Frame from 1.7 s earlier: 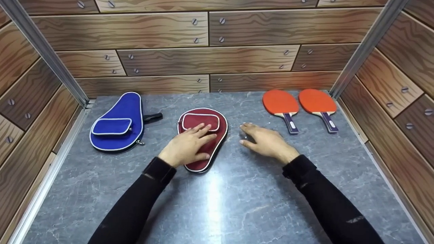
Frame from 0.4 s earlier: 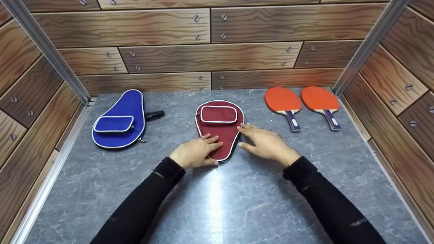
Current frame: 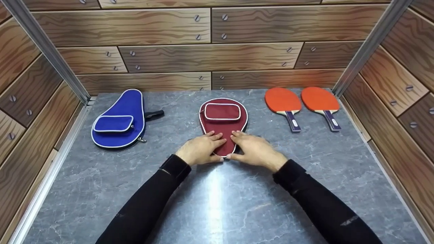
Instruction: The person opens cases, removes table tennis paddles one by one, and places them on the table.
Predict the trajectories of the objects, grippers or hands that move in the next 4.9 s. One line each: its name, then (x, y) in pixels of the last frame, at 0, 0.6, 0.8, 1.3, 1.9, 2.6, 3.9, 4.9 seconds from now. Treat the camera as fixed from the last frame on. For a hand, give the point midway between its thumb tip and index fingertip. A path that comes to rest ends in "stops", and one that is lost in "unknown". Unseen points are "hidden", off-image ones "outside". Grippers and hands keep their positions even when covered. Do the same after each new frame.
dark red paddle case with white trim: (223, 125) (231, 117) (235, 114) (243, 111) stops
blue paddle case with white trim: (121, 121) (121, 121) (121, 121) (121, 121) (121, 121) (121, 121) (123, 120) (147, 124)
left hand: (231, 153) (230, 149) (231, 150) (227, 148) (196, 131) (159, 124) (141, 130) (166, 131)
right hand: (236, 148) (242, 140) (246, 137) (254, 134) (253, 132) (246, 133) (240, 139) (240, 139)

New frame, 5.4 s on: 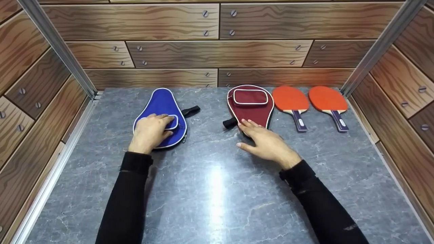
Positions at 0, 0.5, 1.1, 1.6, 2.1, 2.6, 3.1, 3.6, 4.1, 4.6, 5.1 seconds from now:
blue paddle case with white trim: (161, 121) (166, 123) (171, 125) (182, 129) (189, 133) stops
left hand: (181, 129) (189, 130) (194, 131) (203, 133) (212, 135) stops

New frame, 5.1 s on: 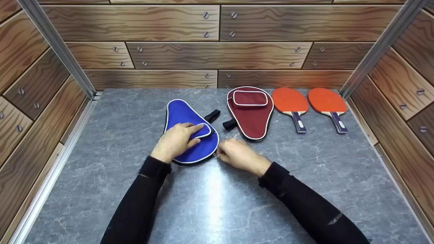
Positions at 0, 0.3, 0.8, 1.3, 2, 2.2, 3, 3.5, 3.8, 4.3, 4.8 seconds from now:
right hand: (226, 158) (226, 158) (230, 151) (234, 144) (238, 138) (238, 138) (239, 139) (239, 142) (238, 144) (237, 151) (233, 158)

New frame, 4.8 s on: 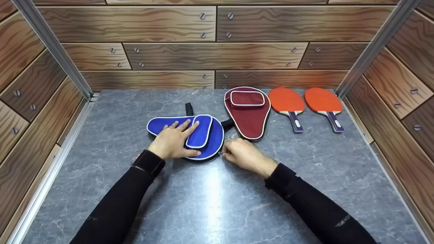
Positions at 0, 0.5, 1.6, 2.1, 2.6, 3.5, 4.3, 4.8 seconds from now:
blue paddle case with white trim: (189, 136) (189, 136) (190, 138) (190, 137) (191, 135) (203, 159) (204, 159) (200, 154)
right hand: (230, 157) (225, 162) (236, 148) (237, 142) (238, 139) stops

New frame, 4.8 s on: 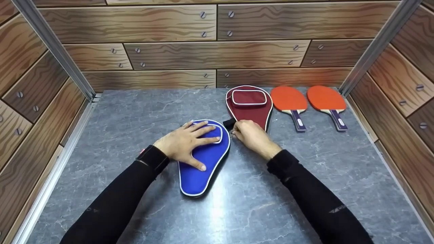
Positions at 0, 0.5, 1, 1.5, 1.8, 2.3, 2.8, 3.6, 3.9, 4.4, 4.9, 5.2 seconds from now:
blue paddle case with white trim: (202, 154) (201, 149) (201, 145) (200, 141) (200, 139) (198, 135) (197, 131) stops
right hand: (241, 137) (240, 137) (239, 138) (237, 139) (236, 140) (233, 143) (233, 146) (233, 156) (232, 159) (238, 152) (243, 146) (246, 142)

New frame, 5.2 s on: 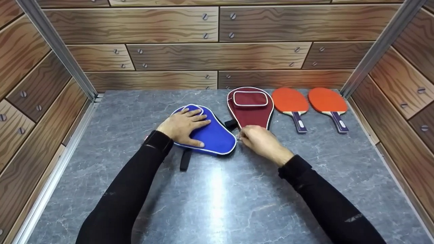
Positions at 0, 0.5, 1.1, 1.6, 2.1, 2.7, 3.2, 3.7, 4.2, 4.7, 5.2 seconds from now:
blue paddle case with white trim: (199, 131) (197, 132) (197, 132) (196, 133) (197, 132) (196, 133) (196, 132) (200, 140) (201, 143) (202, 138) (202, 134)
right hand: (247, 143) (248, 138) (249, 141) (248, 148) (243, 155) (234, 160) (235, 156) (237, 147) (235, 154) (232, 158) (228, 159)

